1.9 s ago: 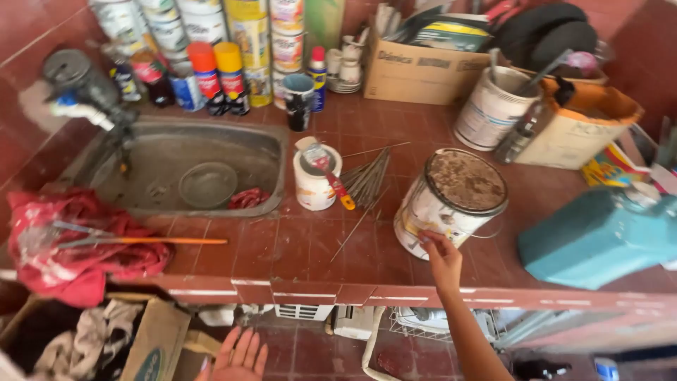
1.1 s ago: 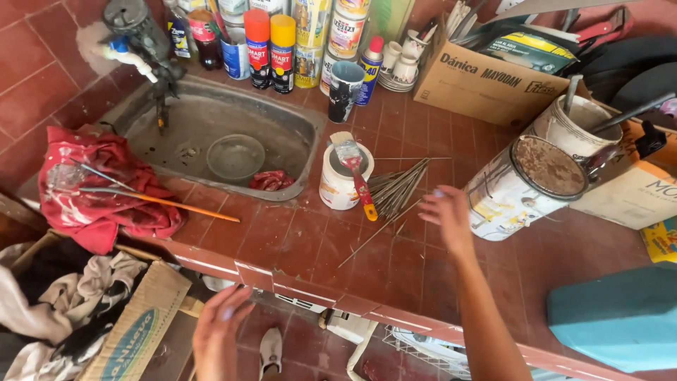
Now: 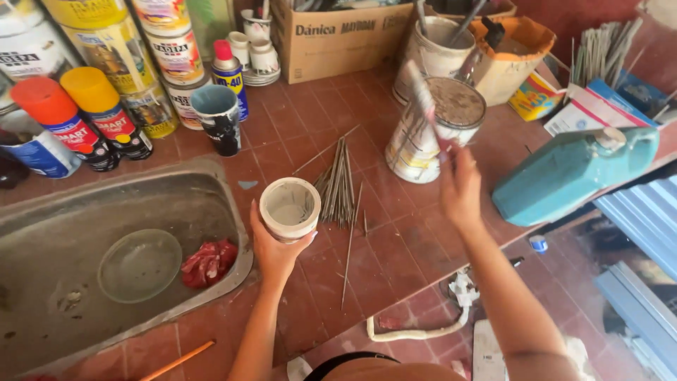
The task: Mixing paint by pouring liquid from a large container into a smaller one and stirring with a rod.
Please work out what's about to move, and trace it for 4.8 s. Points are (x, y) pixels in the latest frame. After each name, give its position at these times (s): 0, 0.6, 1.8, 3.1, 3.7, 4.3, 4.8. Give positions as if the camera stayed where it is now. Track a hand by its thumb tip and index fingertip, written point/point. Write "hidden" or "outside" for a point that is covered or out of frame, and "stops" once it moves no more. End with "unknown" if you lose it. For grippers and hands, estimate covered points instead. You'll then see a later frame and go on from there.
red-handled paintbrush: (432, 119) (458, 93) (463, 105) stops
small open white paint can: (290, 212) (310, 254) (414, 240) (420, 240) stops
small whitish jug cap: (610, 139) hidden hidden (614, 140) (617, 140) (638, 149) (643, 144)
left hand: (316, 236)/(251, 201) (326, 283)/(256, 244) (437, 267)/(374, 224) (443, 264)/(377, 229) stops
right hand: (445, 156)/(447, 142) (467, 118)/(471, 107) (585, 129)/(626, 145) (610, 154)/(592, 133) (604, 149)/(611, 145) (615, 139)/(647, 156) (641, 160)/(614, 148)

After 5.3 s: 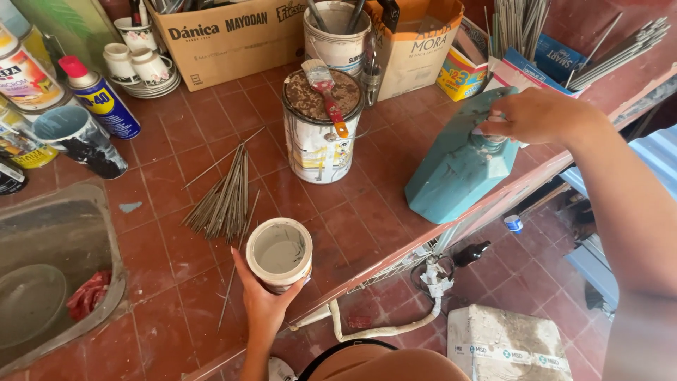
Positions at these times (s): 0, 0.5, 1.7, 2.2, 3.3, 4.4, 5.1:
small open white paint can: (279, 254) (279, 254) (279, 254) (284, 251) (349, 265) (344, 273) (317, 277)
teal plastic jug: (461, 164) (461, 164) (461, 164) (452, 158) (465, 147) (440, 161) (447, 142)
small whitish jug cap: (495, 127) (454, 134) (354, 218) stops
left hand: (306, 279)/(230, 248) (305, 279)/(230, 248) (305, 278)/(232, 248) (312, 275)/(252, 245) (370, 302)/(309, 248) (370, 297)/(299, 255) (333, 291)/(268, 271)
right hand: (477, 126)/(494, 126) (455, 149)/(438, 129) (524, 84)/(529, 91) (484, 103)/(489, 66) (400, 241)/(425, 246) (431, 164)/(473, 153) (481, 95)/(510, 85)

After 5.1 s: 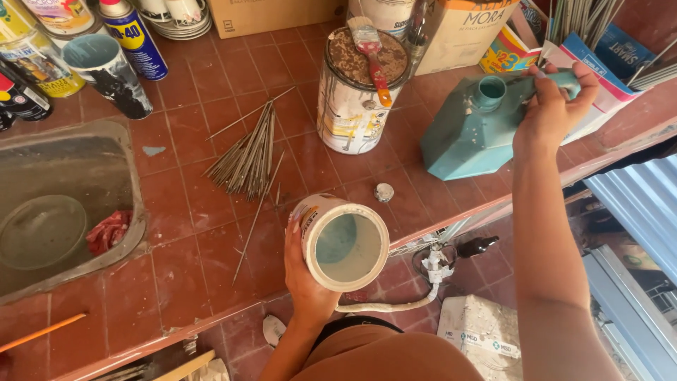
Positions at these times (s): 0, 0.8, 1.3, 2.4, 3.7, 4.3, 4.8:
small open white paint can: (342, 242) (324, 234) (327, 235) (336, 239) (338, 231) (323, 238) (318, 236)
teal plastic jug: (489, 125) (505, 129) stops
small whitish jug cap: (384, 193) (384, 193) (387, 191) (541, 51) (531, 60) stops
left hand: (354, 258)/(295, 229) (336, 243)/(276, 225) (336, 243)/(281, 229) (337, 251)/(282, 236) (338, 251)/(277, 229) (333, 250)/(261, 234) (343, 261)/(259, 220)
right hand: (540, 77)/(576, 69) (570, 95)/(602, 81) (382, 197)/(384, 180) (535, 57)/(538, 33) (506, 65)/(539, 53) (515, 52)/(547, 42) (510, 57)/(538, 54)

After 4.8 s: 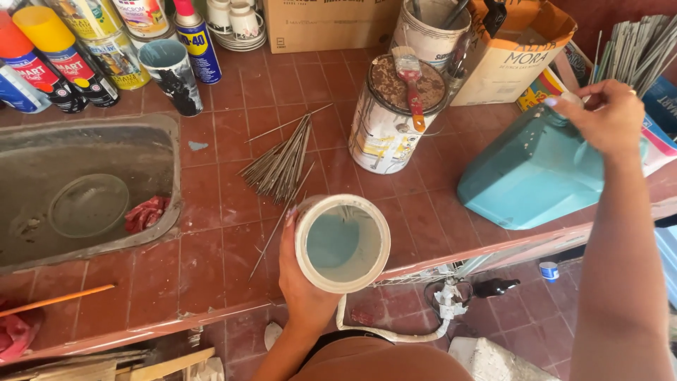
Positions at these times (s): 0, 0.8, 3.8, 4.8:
small open white paint can: (341, 242) (343, 264) (184, 242) (184, 242)
paint-stained red rag: (15, 332) (15, 332) outside outside
left hand: (361, 270)/(289, 218) (363, 293)/(302, 244) outside outside
right hand: (550, 97)/(580, 97) (564, 109)/(562, 87) (304, 167)/(320, 154) outside

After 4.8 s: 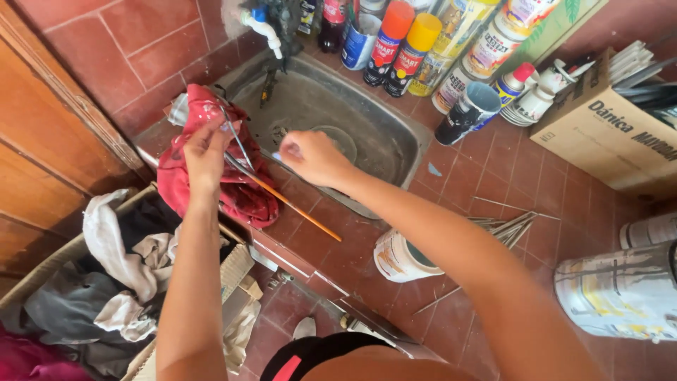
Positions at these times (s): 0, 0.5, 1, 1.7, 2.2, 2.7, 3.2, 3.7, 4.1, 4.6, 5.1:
small open white paint can: (404, 257) (404, 257) (404, 257) (404, 257) (414, 247) (411, 253) (412, 257) stops
thin blue-grey stirring rod: (236, 138) (254, 143) (367, 132) (394, 244) (432, 240) (421, 240) (423, 257) (434, 236) (436, 238) (438, 241) hidden
left hand: (222, 127)/(225, 118) (238, 138)/(248, 139) (390, 210)/(389, 201) (444, 260)/(460, 247) (412, 296)/(388, 212) (413, 291)/(394, 218) (411, 288)/(397, 220) stops
right hand: (277, 156)/(278, 149) (247, 142)/(244, 139) (375, 169)/(375, 151) (496, 271)/(477, 252) (456, 237)/(456, 236) (445, 235)/(442, 234) (450, 235)/(444, 238) (454, 225)/(449, 227) (448, 227)/(438, 229) (460, 225)/(451, 229) (452, 233)/(438, 236)

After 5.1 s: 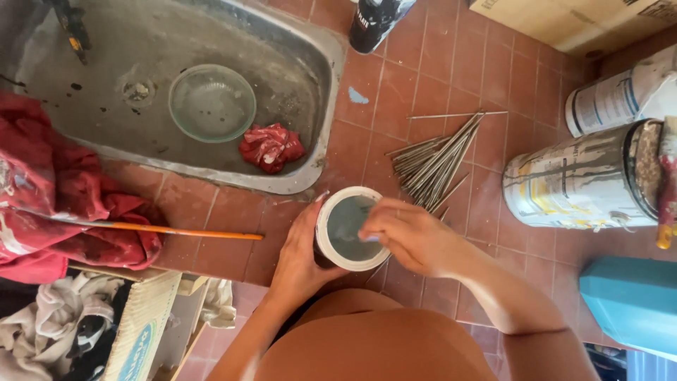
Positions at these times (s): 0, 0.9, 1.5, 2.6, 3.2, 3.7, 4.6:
small open white paint can: (353, 230) (376, 233) (465, 308) outside outside outside outside
thin blue-grey stirring rod: hidden hidden (523, 325) outside outside outside outside
left hand: (355, 266)/(321, 199) (382, 269)/(343, 201) (458, 341)/(438, 263) outside outside outside outside
right hand: (382, 224)/(366, 231) (408, 246)/(393, 246) (548, 344)/(533, 333) outside outside outside outside

